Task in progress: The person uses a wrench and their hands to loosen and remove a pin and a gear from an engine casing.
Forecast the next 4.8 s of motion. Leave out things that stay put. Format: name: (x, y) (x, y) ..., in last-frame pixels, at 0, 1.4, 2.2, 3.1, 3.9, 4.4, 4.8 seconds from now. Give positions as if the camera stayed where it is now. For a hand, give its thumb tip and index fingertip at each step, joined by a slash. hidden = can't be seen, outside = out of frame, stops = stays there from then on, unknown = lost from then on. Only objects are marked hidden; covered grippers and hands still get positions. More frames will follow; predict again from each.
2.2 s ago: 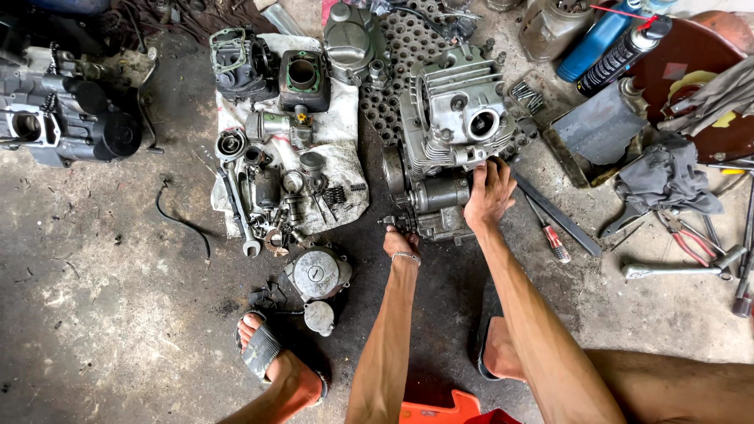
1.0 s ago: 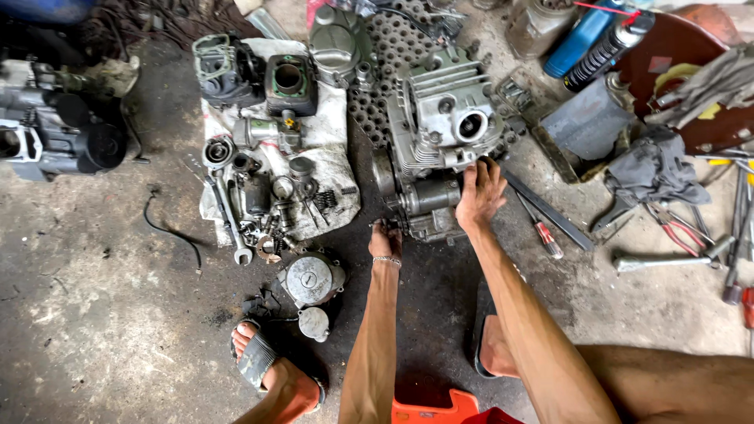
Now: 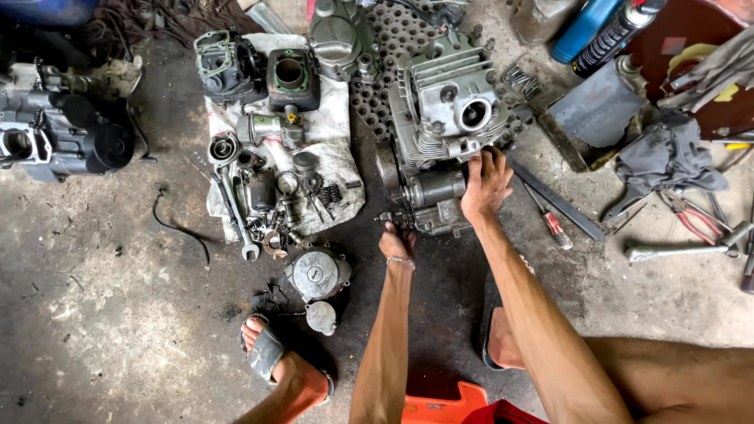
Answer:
small metal wrench: (399, 231) (389, 228) (393, 228) (394, 232) (403, 230) (401, 236) (415, 250)
left hand: (390, 223)/(400, 225) (389, 239)/(390, 223) (397, 225)/(396, 224) (400, 230)/(390, 236) (387, 220)/(401, 228) (401, 231)/(404, 237) (417, 265)/(406, 250)

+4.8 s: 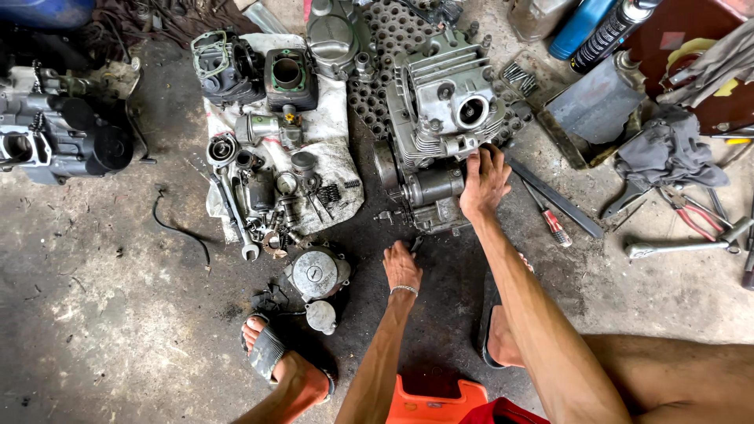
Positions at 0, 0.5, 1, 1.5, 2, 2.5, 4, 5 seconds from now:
silver finned motorcycle engine: (443, 134) (442, 134) (442, 134) (442, 134) (457, 129) (455, 130) (445, 135) (447, 134)
small metal wrench: (413, 249) (387, 229) (389, 232) (398, 231) (392, 225) (392, 225) (392, 228) (384, 222)
left hand: (416, 264)/(404, 249) (385, 240)/(388, 225) (390, 237)/(390, 224) (401, 232)/(400, 230) (403, 227)/(397, 226) (394, 225)/(398, 235) (398, 226)/(390, 224) (390, 227)/(387, 223)

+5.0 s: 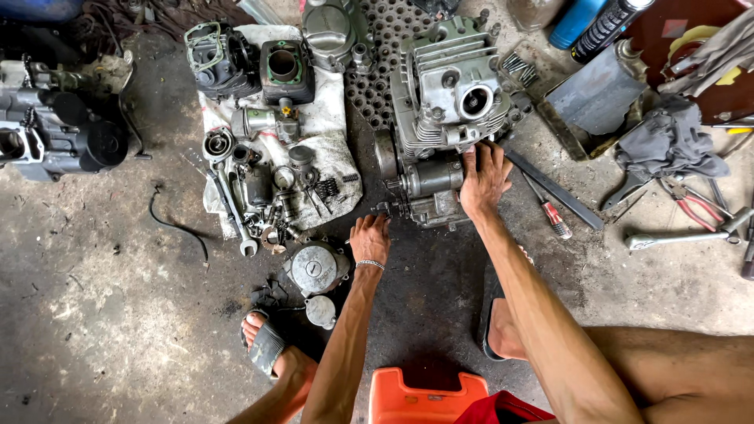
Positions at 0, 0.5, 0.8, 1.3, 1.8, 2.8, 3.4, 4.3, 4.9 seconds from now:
small metal wrench: (382, 216) (381, 212) (383, 214) (383, 216) (381, 214) (382, 213) (383, 217) (403, 230) (380, 217)

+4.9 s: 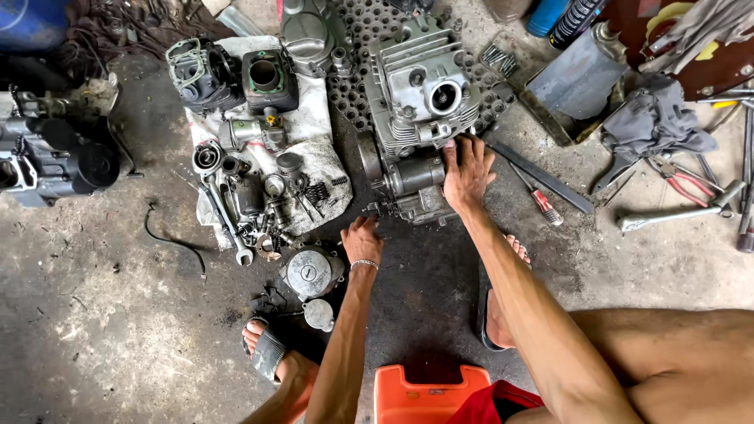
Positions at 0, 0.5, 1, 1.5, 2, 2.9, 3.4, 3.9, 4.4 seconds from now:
small metal wrench: (372, 218) (374, 216) (378, 220) (396, 235) (378, 231) (373, 218) (376, 218) stops

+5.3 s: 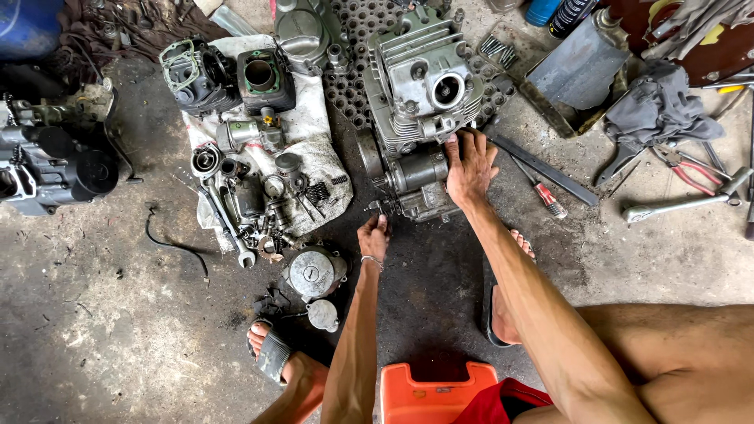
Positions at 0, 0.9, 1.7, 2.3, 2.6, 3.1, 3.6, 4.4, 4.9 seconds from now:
small metal wrench: (381, 217) (373, 217) (380, 217) (373, 225) (376, 216) (373, 213) (373, 212) (394, 232) (371, 216)
left hand: (384, 218)/(388, 216) (375, 221)/(375, 216) (384, 220)/(388, 217) (375, 229)/(373, 226) (377, 221)/(378, 215) (376, 221)/(376, 219) (380, 217)/(377, 216) (385, 213)/(390, 223) (374, 223)/(375, 218)

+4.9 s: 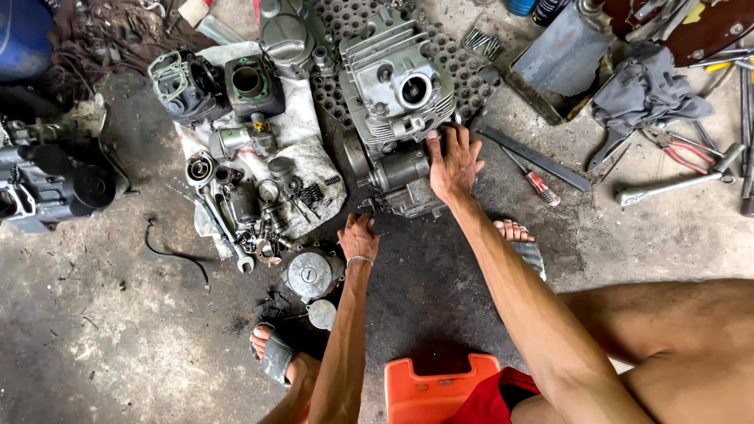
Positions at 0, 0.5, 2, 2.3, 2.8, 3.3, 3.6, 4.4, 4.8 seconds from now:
left hand: (371, 220)/(372, 216) (372, 218)/(372, 212) (378, 214)/(377, 212) (380, 214)/(382, 216) (379, 214)/(377, 212) (380, 213)/(383, 215) (380, 217)/(387, 224) (369, 220)/(372, 216) (375, 220)/(374, 215)

